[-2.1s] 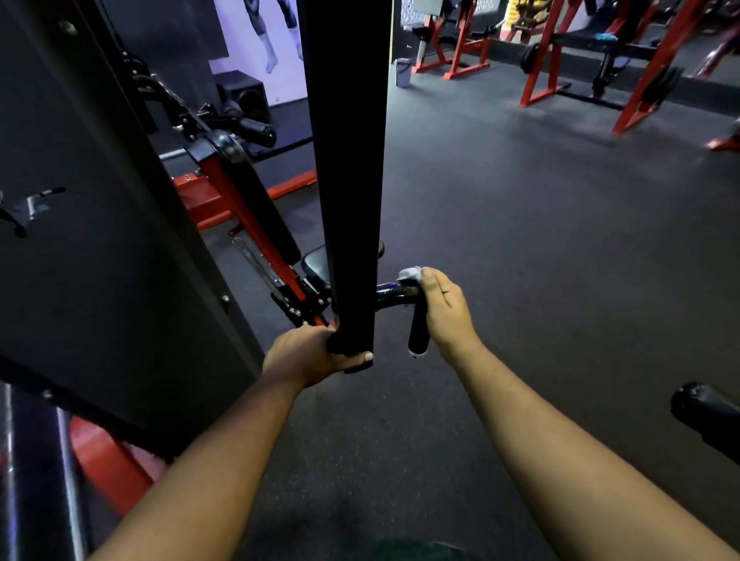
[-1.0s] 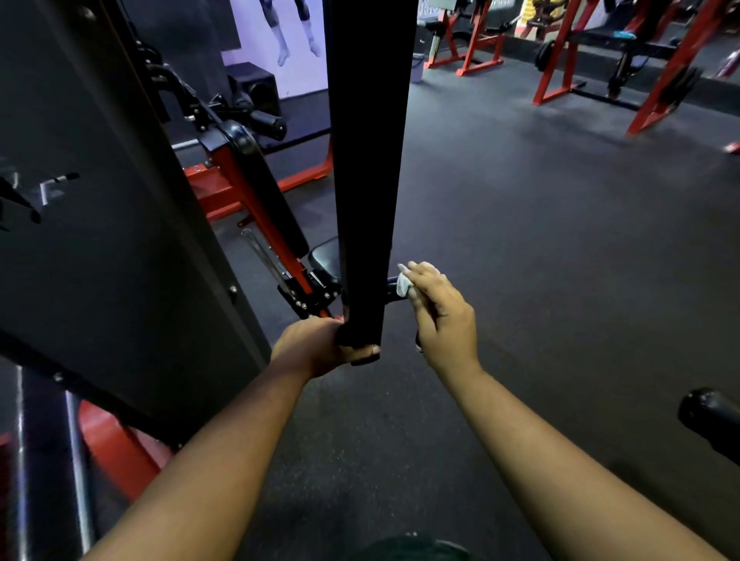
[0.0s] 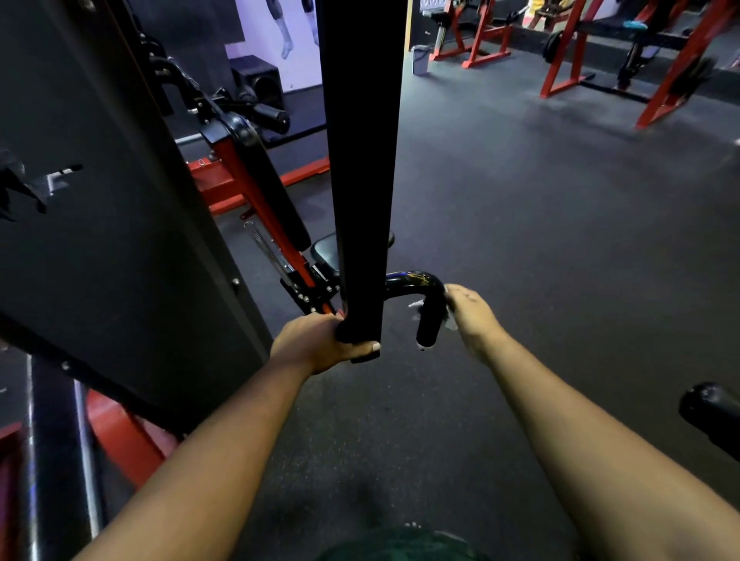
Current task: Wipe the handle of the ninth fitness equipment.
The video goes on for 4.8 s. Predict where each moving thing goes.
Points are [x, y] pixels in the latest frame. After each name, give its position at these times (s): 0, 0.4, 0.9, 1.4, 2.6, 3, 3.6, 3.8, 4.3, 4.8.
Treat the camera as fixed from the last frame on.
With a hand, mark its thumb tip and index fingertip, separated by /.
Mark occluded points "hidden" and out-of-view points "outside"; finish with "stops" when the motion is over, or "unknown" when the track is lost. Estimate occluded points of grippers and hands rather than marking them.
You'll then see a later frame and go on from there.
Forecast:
white cleaning wipe: [446, 315] [421, 317] [446, 344] [434, 297] [427, 355] [454, 290] [409, 312] [399, 306] [427, 298] [444, 354]
black machine swing arm with handles: [363, 187] [366, 191] [369, 198] [369, 198] [378, 201] [376, 203] [375, 193] stops
left hand: [378, 344]/[354, 329] [380, 350]/[356, 332] [382, 358]/[362, 337] [384, 360]/[361, 338] [385, 360]/[361, 345] [385, 358]/[357, 343] [380, 358]/[358, 343] [379, 357]/[356, 346] [382, 354]/[357, 338] [379, 353]/[357, 336]
right hand: [438, 290]/[423, 300] [441, 276]/[419, 309] [445, 347]/[438, 335] [448, 316]/[443, 298] [454, 382]/[426, 354] [463, 306]/[453, 282] [422, 308]/[407, 269] [401, 301]/[398, 282] [424, 306]/[424, 284] [446, 359]/[441, 362]

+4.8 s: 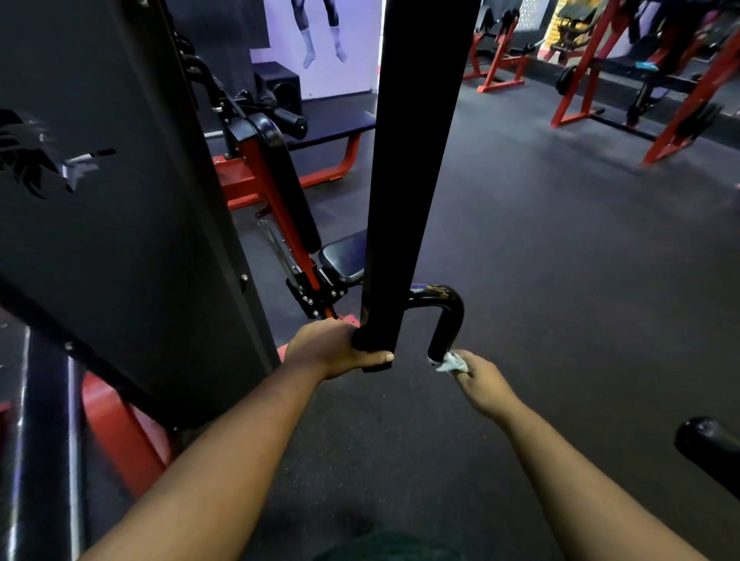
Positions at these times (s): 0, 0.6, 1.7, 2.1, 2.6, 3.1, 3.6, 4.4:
white cleaning wipe: [451, 363] [448, 289] [432, 313] [409, 296] [466, 298] [430, 278] [462, 325] [463, 311]
right hand: [453, 368]/[448, 371] [448, 310]/[441, 279] [449, 318]/[435, 312] [413, 300]/[405, 276] [465, 302]/[447, 296] [441, 289]/[431, 273] [460, 327]/[445, 325] [463, 331]/[454, 307]

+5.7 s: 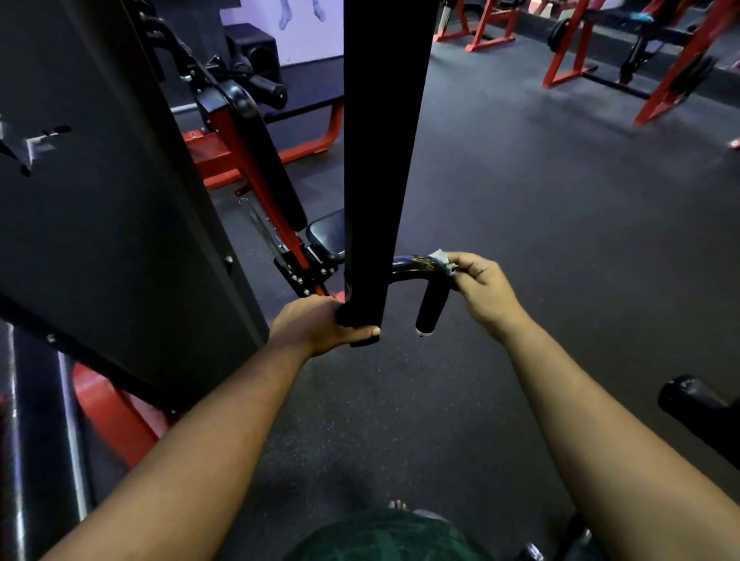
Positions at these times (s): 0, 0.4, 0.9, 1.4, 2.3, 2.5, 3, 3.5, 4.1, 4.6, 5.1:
white cleaning wipe: [443, 261] [443, 331] [444, 318] [422, 288] [454, 270] [451, 287] [445, 315] [420, 290] [404, 301] [422, 263] [443, 318]
black machine swing arm with handles: [375, 179] [378, 178] [382, 178] [386, 179] [383, 180] [383, 179] [384, 177] [383, 179] [389, 182] [391, 178] [396, 183]
right hand: [451, 275]/[432, 262] [443, 328]/[436, 317] [446, 337]/[440, 324] [442, 295]/[433, 279] [455, 277]/[444, 275] [449, 283]/[440, 290] [448, 312]/[441, 314] [420, 293]/[416, 282] [412, 310]/[405, 307] [431, 281]/[433, 261] [442, 315]/[438, 316]

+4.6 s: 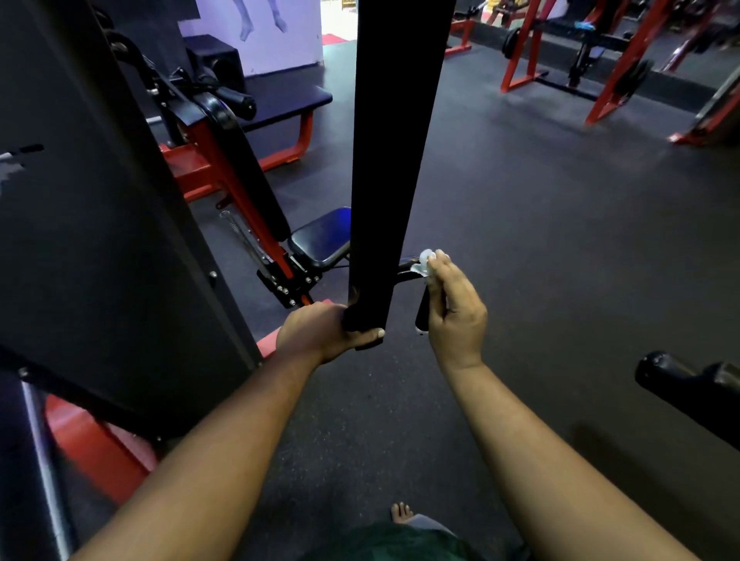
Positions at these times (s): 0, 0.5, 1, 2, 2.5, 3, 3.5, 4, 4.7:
white cleaning wipe: [424, 263] [442, 314] [422, 297] [442, 333] [316, 319] [327, 302] [329, 298] [335, 339] [308, 347]
black machine swing arm with handles: [385, 183] [391, 187] [378, 183] [390, 190] [411, 203] [409, 191] [408, 191] [411, 192] [424, 183]
left hand: [383, 332]/[354, 322] [383, 331]/[355, 318] [386, 330]/[355, 319] [376, 339]/[357, 325] [286, 353]/[292, 342] [283, 341]/[282, 338] [284, 332]/[275, 344] [290, 342]/[299, 310] [293, 332]/[303, 307]
right hand: [434, 279]/[434, 259] [441, 312]/[437, 313] [450, 283]/[418, 295] [442, 333]/[444, 320] [330, 355]/[324, 320] [319, 336]/[320, 298] [314, 317]/[315, 314] [348, 330]/[346, 322] [316, 333]/[306, 324]

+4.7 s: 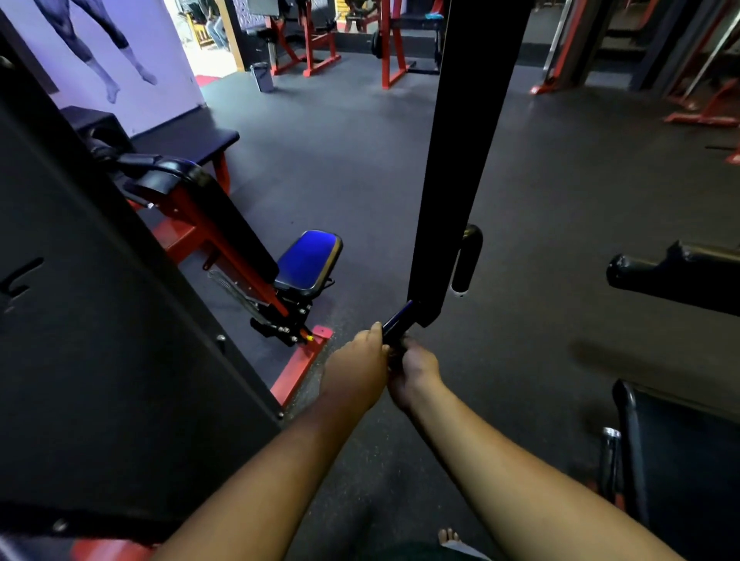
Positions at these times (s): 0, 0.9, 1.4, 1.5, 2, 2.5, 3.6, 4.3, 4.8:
white cleaning wipe: [397, 353] hidden hidden hidden [406, 345] [393, 348] [399, 346] [396, 296] [423, 348]
black machine swing arm with handles: [456, 171] [465, 126] [462, 119] [462, 114] [464, 109] [471, 104] [463, 92] [462, 104] [462, 126]
left hand: [382, 344]/[376, 320] [381, 343]/[386, 334] [380, 347]/[366, 317] [379, 347]/[355, 310] [382, 348]/[372, 323] [381, 350]/[387, 334] [376, 344]/[367, 313] [383, 342]/[373, 317] [383, 346]/[374, 328]
right hand: [399, 338]/[384, 335] [393, 326]/[384, 314] [390, 338]/[376, 330] [396, 339]/[380, 326] [416, 366]/[402, 340] [401, 330]/[387, 332] [400, 336]/[398, 346] [411, 321]/[387, 294] [433, 346]/[428, 335]

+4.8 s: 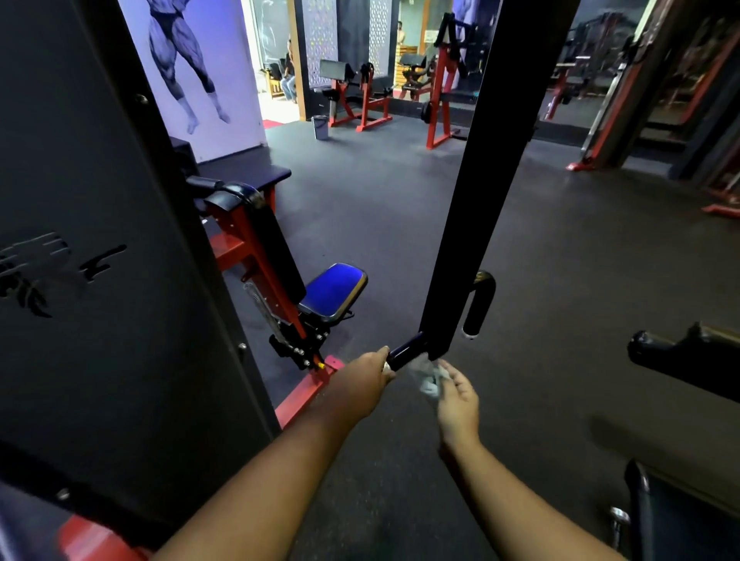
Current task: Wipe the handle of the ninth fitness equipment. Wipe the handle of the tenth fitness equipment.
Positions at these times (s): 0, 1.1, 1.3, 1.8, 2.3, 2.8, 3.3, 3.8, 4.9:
white cleaning wipe: [429, 378] [458, 413] [502, 410] [609, 370] [622, 304] [580, 260] [527, 228] [508, 196] [378, 158]
black machine swing arm with handles: [482, 185] [475, 216] [475, 216] [475, 216] [475, 216] hidden hidden hidden hidden
left hand: [392, 368]/[386, 351] [426, 425]/[407, 401] [478, 430]/[460, 406] [596, 370]/[584, 364] [608, 291]/[606, 298] [581, 236]/[574, 246] [523, 223]/[520, 228] [502, 199]/[501, 197] [368, 159]/[373, 157]
right hand: [439, 377]/[435, 366] [467, 416]/[460, 409] [507, 410]/[502, 410] [613, 365]/[615, 364] [652, 348]/[656, 342] [583, 259]/[580, 259] [537, 218]/[537, 228] [516, 193]/[512, 192] [381, 152]/[379, 155]

